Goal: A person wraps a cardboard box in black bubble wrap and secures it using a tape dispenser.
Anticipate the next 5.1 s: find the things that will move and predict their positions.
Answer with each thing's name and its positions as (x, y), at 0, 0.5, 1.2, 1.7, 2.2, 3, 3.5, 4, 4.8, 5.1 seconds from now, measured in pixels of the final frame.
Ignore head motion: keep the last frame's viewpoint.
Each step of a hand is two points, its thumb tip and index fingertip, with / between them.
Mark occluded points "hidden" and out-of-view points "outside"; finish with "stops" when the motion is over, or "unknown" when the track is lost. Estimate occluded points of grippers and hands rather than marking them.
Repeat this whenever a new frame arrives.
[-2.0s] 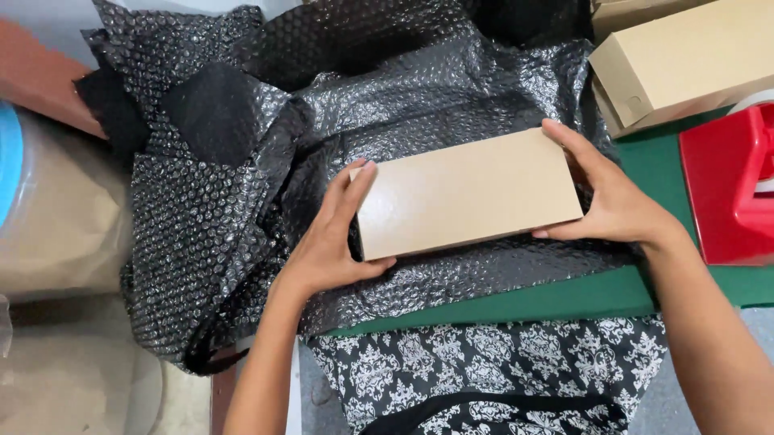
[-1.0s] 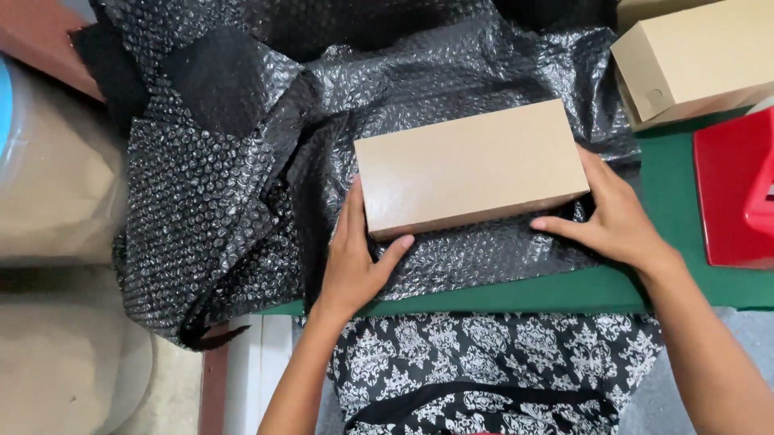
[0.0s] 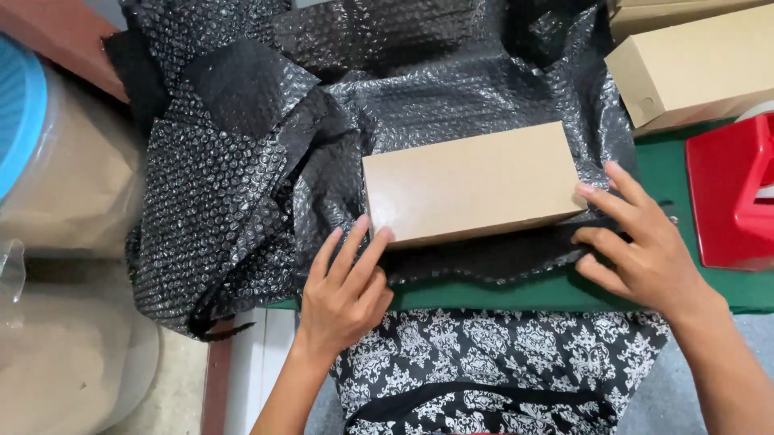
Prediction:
tan cardboard box: (472, 185) (481, 204) hidden hidden hidden hidden hidden hidden hidden hidden
black bubble wrap sheet: (466, 139) (471, 140) (472, 161) (480, 161) (500, 158) (502, 159) (487, 167) (487, 160) stops
left hand: (382, 275)/(377, 281) (359, 255)/(359, 262) (358, 145)/(350, 157) (464, 234)/(475, 133) (446, 212)/(474, 123) (442, 209)/(473, 119) (439, 217)/(472, 125) (438, 156)/(467, 98) (405, 100)/(406, 109) (400, 98)/(389, 107)
right hand: (580, 251)/(582, 237) (620, 218)/(610, 223) (572, 118)/(584, 133) (576, 116)/(592, 128) (660, 140)/(668, 113) (704, 178)/(730, 116) (538, 231)/(494, 132) (539, 185)/(492, 106) (538, 135)/(502, 109) (537, 134)/(513, 109)

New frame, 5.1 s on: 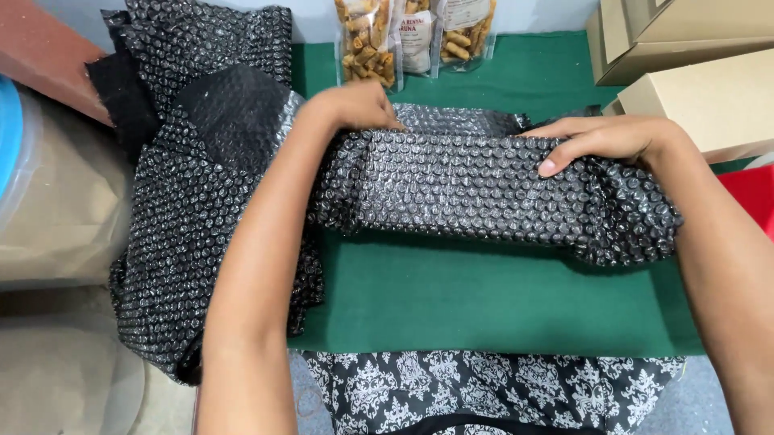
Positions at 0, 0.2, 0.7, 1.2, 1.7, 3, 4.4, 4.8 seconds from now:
black bubble wrap sheet: (490, 187) (491, 186) (492, 194) (489, 191) (490, 194) (486, 199) (482, 204) (491, 211)
left hand: (404, 125)/(392, 133) (475, 118)/(414, 119) (500, 172)/(459, 134) (497, 168)/(458, 143) (494, 177)/(451, 126) (409, 149)/(351, 157) (365, 167)/(362, 170) (362, 165)/(359, 172)
right hand: (547, 171)/(521, 140) (546, 169)/(520, 141) (541, 174)/(528, 137) (533, 140)/(527, 126) (548, 131)/(548, 136) (576, 145)/(572, 155) (595, 197)/(618, 186) (607, 193)/(600, 161)

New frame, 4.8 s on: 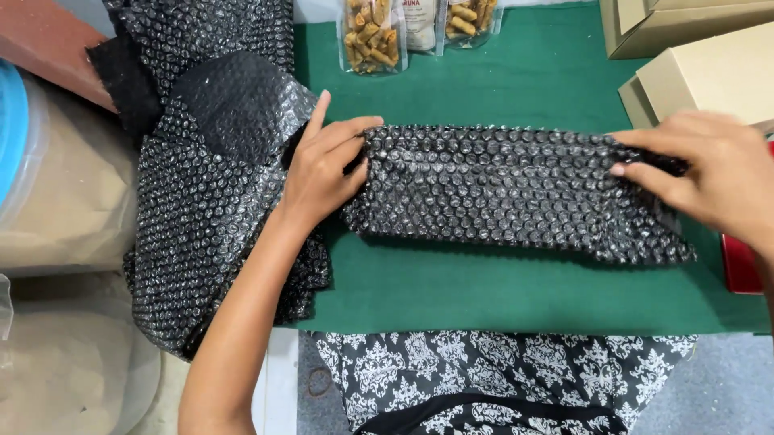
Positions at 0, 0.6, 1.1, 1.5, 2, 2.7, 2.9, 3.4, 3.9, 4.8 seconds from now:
black bubble wrap sheet: (498, 190) (496, 160) (495, 158) (495, 159) (502, 156) (504, 157) (504, 158) (502, 158) (501, 154) (509, 153)
left hand: (366, 145)/(363, 152) (361, 195)/(377, 170) (362, 196)/(377, 173) (360, 195)/(374, 170) (480, 222)/(485, 204) (521, 187)/(563, 163) (530, 195)/(562, 163) (537, 187)/(557, 168) (551, 189)/(552, 169) (536, 181)/(566, 171)
right hand: (619, 169)/(613, 135) (646, 157)/(625, 160) (578, 187)/(632, 166) (583, 177)/(578, 154) (583, 179)/(578, 157) (621, 199)/(634, 151) (554, 210)/(569, 160) (585, 188)/(577, 172) (596, 177)/(592, 176) (653, 176)/(655, 167)

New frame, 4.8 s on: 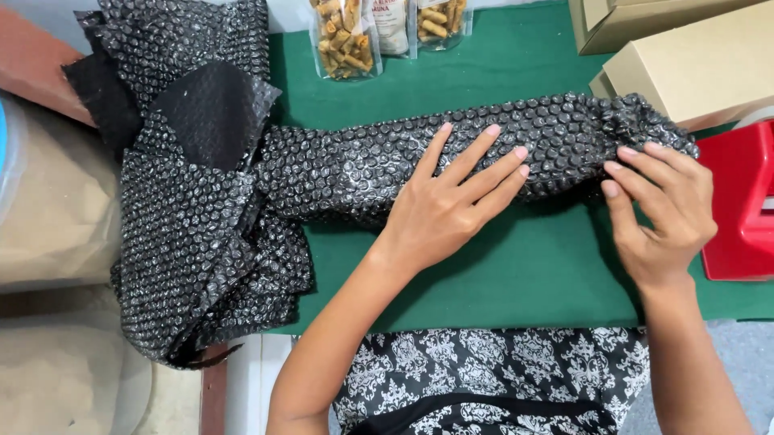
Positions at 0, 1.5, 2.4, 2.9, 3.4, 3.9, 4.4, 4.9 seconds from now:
black bubble wrap sheet: (472, 157) (451, 161) (440, 163) (440, 165) (444, 166) (452, 167) (463, 167) (469, 159)
left hand: (497, 184)/(523, 172) (240, 206)/(235, 186) (286, 213)/(270, 206) (271, 231)/(230, 258) (386, 205)/(395, 187) (378, 211)/(380, 209) (510, 186)/(514, 126) (499, 193)/(506, 131)
right hand: (610, 175)/(612, 165) (493, 192)/(497, 135) (492, 190)/(494, 134) (492, 190)/(493, 134) (494, 192)/(493, 135) (497, 194)/(497, 138) (517, 190)/(519, 145) (643, 186)/(687, 126)

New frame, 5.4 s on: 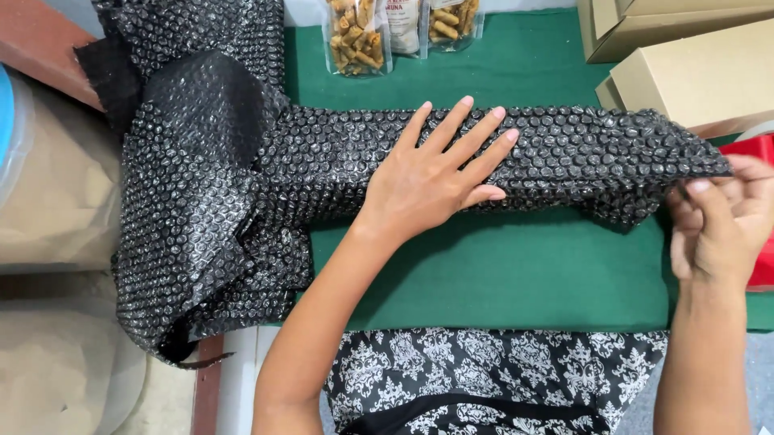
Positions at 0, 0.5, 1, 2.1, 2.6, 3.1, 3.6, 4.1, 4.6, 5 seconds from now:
left hand: (503, 194)/(513, 133) (502, 196)/(512, 136) (503, 197)/(512, 138) (493, 204)/(508, 146) (496, 205)/(507, 148) (495, 202)/(505, 145) (493, 200)/(485, 169) (475, 202)/(477, 190) (488, 189)/(497, 167) (497, 183)/(496, 162)
right hand: (688, 185)/(725, 168) (645, 216)/(644, 198) (662, 198)/(669, 176) (667, 161)/(675, 140) (712, 161)/(728, 136) outside/(752, 218) (518, 191)/(510, 188) (487, 193)/(479, 192) (501, 205)/(494, 201) (505, 181)/(490, 155)

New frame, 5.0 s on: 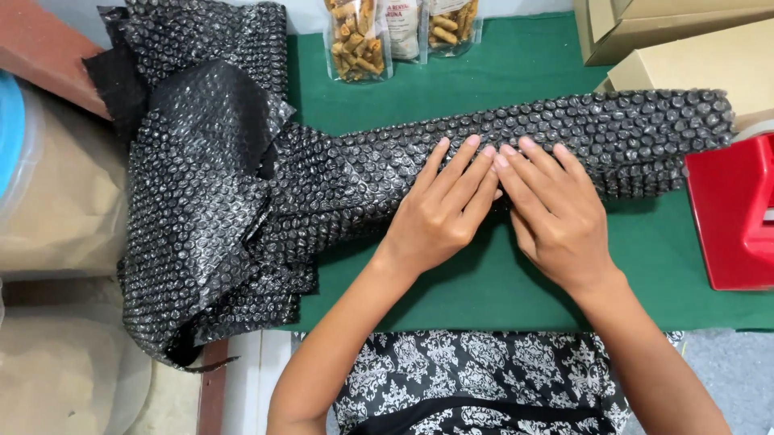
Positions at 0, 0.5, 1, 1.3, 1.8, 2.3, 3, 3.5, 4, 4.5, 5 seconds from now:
left hand: (501, 187)/(500, 167) (362, 203)/(370, 191) (382, 199)/(377, 206) (496, 195)/(498, 165) (486, 186)/(518, 155) (495, 182)/(527, 161) (494, 185)/(528, 154) (492, 184)/(528, 154) (490, 184)/(527, 156) (488, 189)/(522, 161) (492, 194)/(509, 171)
right hand: (508, 185)/(494, 160) (513, 185)/(486, 166) (487, 189)/(491, 173) (500, 192)/(502, 175) (631, 199)/(634, 199) outside outside outside outside outside (535, 199)/(542, 187)

